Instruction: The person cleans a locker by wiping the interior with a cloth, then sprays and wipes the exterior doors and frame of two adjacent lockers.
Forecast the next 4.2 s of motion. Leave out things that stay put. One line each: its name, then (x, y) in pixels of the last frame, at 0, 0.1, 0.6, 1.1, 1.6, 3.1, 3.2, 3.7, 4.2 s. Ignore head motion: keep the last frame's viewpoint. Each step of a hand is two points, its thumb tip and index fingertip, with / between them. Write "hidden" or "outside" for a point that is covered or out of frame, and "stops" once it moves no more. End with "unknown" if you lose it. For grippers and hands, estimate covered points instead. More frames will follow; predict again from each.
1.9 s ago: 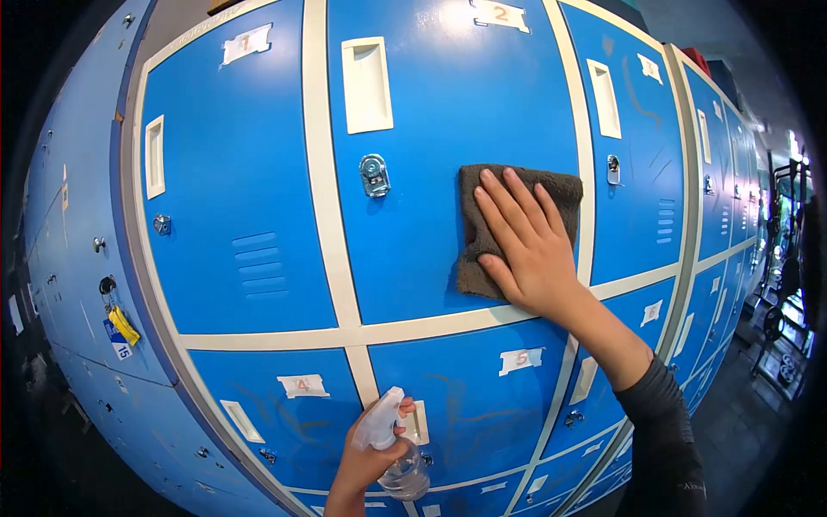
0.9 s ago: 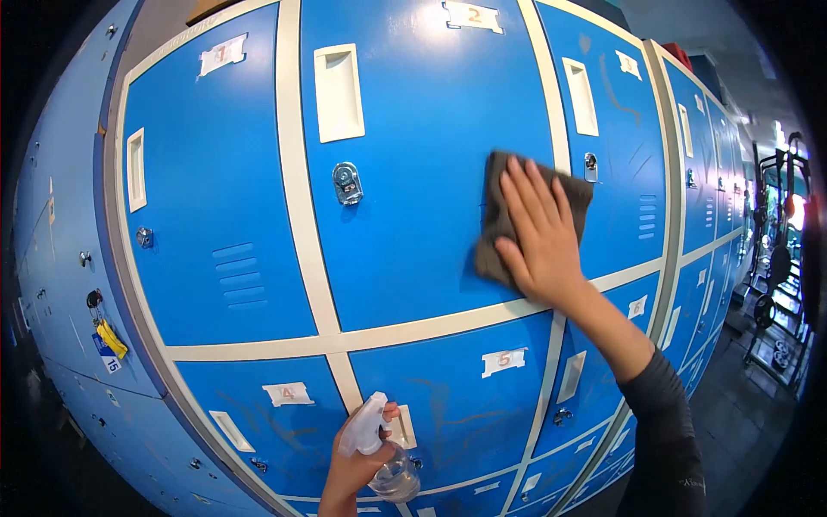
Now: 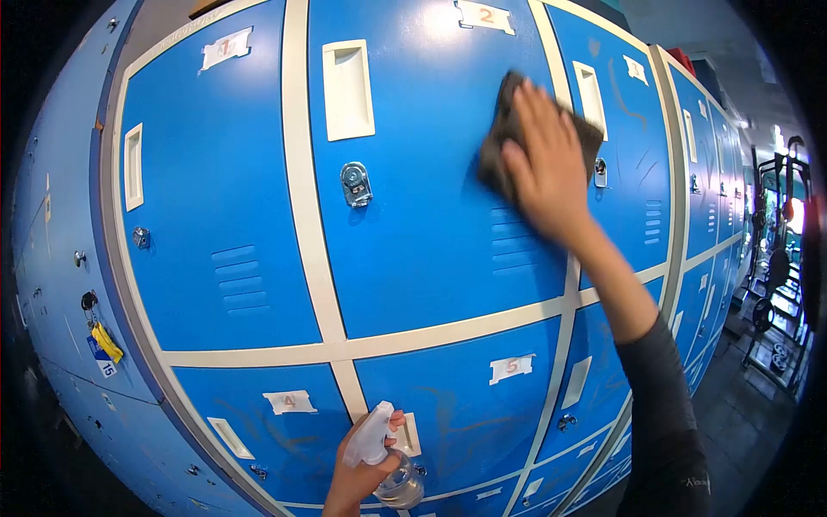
dark gray cloth: (538, 145) (519, 226) (406, 33) (488, 281) (384, 31) (396, 130) (396, 131) (452, 212) (414, 58)
right hand: (505, 148)/(519, 94) (484, 243)/(486, 176) (369, 20)/outside (460, 311)/(439, 250) (346, 14)/outside (360, 136)/(352, 110) (356, 131)/(353, 108) (417, 228)/(411, 176) (380, 43)/(383, 3)

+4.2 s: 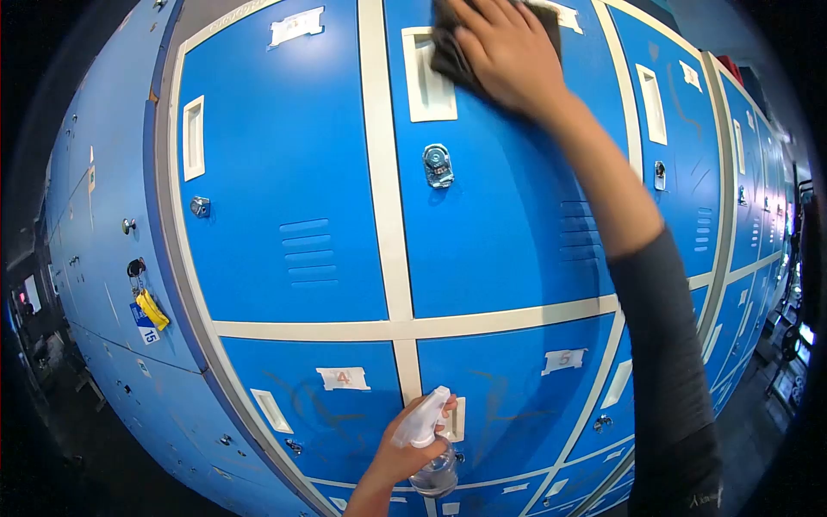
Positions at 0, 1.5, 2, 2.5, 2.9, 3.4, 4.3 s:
dark gray cloth: (494, 49) (536, 49) (599, 227) (592, 41) (593, 274) (588, 91) (485, 263)
clear spray bottle: (428, 445) (433, 448) (436, 446) (441, 446) (441, 445) (438, 446) (425, 477)
left hand: (447, 440)/(443, 391) (447, 441)/(441, 393) (448, 439)/(442, 391) (451, 438)/(443, 394) (451, 441)/(444, 394) (449, 439)/(440, 392) (444, 473)/(436, 427)
right hand: (461, 32)/outside (495, 50)/(494, 8) (577, 243)/(568, 186) (572, 17)/outside (567, 306)/(564, 250) (560, 80)/(564, 34) (447, 294)/(435, 229)

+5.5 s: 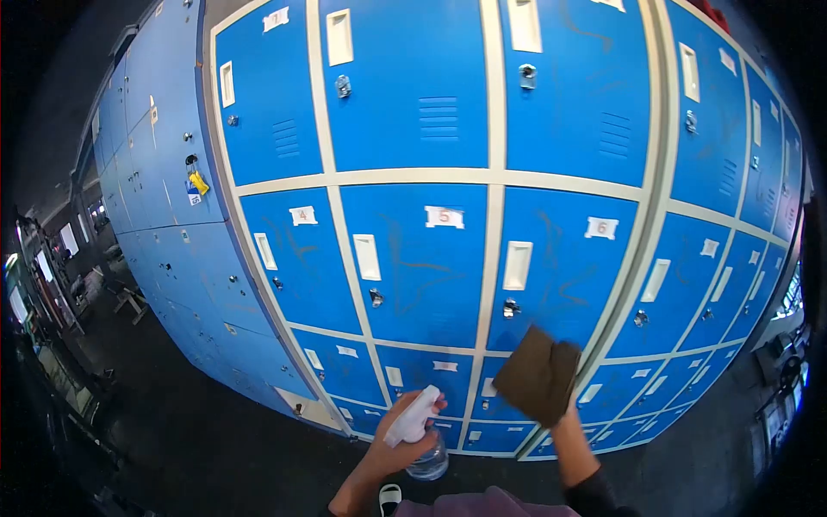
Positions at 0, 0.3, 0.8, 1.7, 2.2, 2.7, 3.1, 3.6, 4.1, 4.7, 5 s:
dark gray cloth: (536, 375) (529, 473) (521, 493) hidden hidden hidden hidden (686, 222) (604, 79) (570, 192) (577, 41)
clear spray bottle: (420, 437) (517, 453) (542, 477) (503, 376) (503, 291) (534, 231) (555, 205) (499, 339) (452, 336) (471, 332) (458, 338)
left hand: (438, 435)/(433, 394) (538, 448)/(531, 412) (565, 490)/(557, 444) (519, 380)/(511, 317) (517, 299)/(516, 249) (546, 233)/(540, 201) (567, 205)/(555, 166) (511, 338)/(502, 300) (473, 347)/(459, 318) (486, 339)/(477, 304) (472, 348)/(461, 315)
right hand: (556, 357)/(532, 347) (519, 454)/(508, 447) (532, 464)/(507, 461) unknown

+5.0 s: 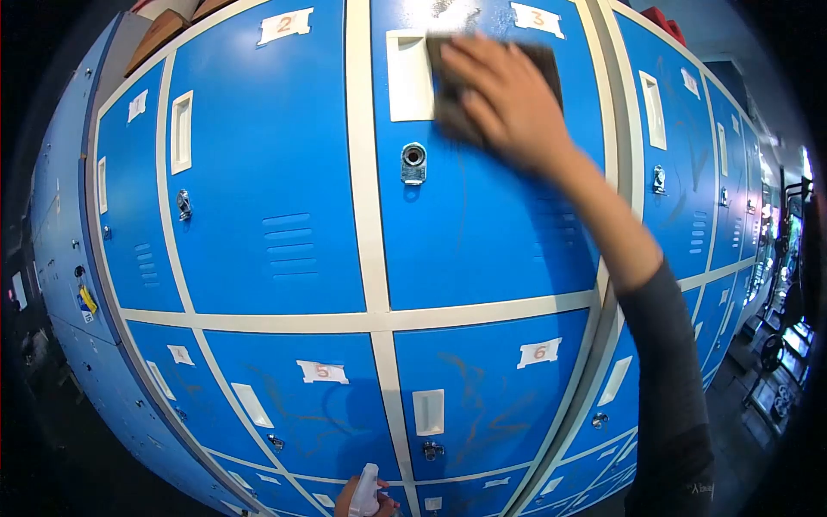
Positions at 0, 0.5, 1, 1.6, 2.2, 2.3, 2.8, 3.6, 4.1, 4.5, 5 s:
dark gray cloth: (494, 90) (490, 119) (553, 103) (577, 168) (477, 43) (455, 14) (402, 102) (560, 31) (552, 295) (530, 126) (496, 149)
clear spray bottle: (370, 494) (355, 495) (369, 490) (364, 493) (357, 494) (348, 492) (352, 493) (349, 494) (369, 495) (364, 495) (351, 499)
left hand: (389, 501)/(370, 469) (380, 504)/(359, 471) (391, 499)/(372, 466) (387, 502)/(367, 469) (376, 501)/(363, 477) (369, 502)/(355, 479) (376, 501)/(363, 477) (374, 507)/(358, 486) (391, 501)/(372, 467) (387, 503)/(367, 470) (374, 511)/(357, 483)
right hand: (465, 98)/(448, 52) (451, 135)/(442, 78) (533, 103)/(519, 59) (547, 178)/(557, 122) (444, 33)/outside outside (370, 134)/(344, 86) outside (514, 328)/(517, 272) (500, 128)/(492, 74) (449, 182)/(447, 105)

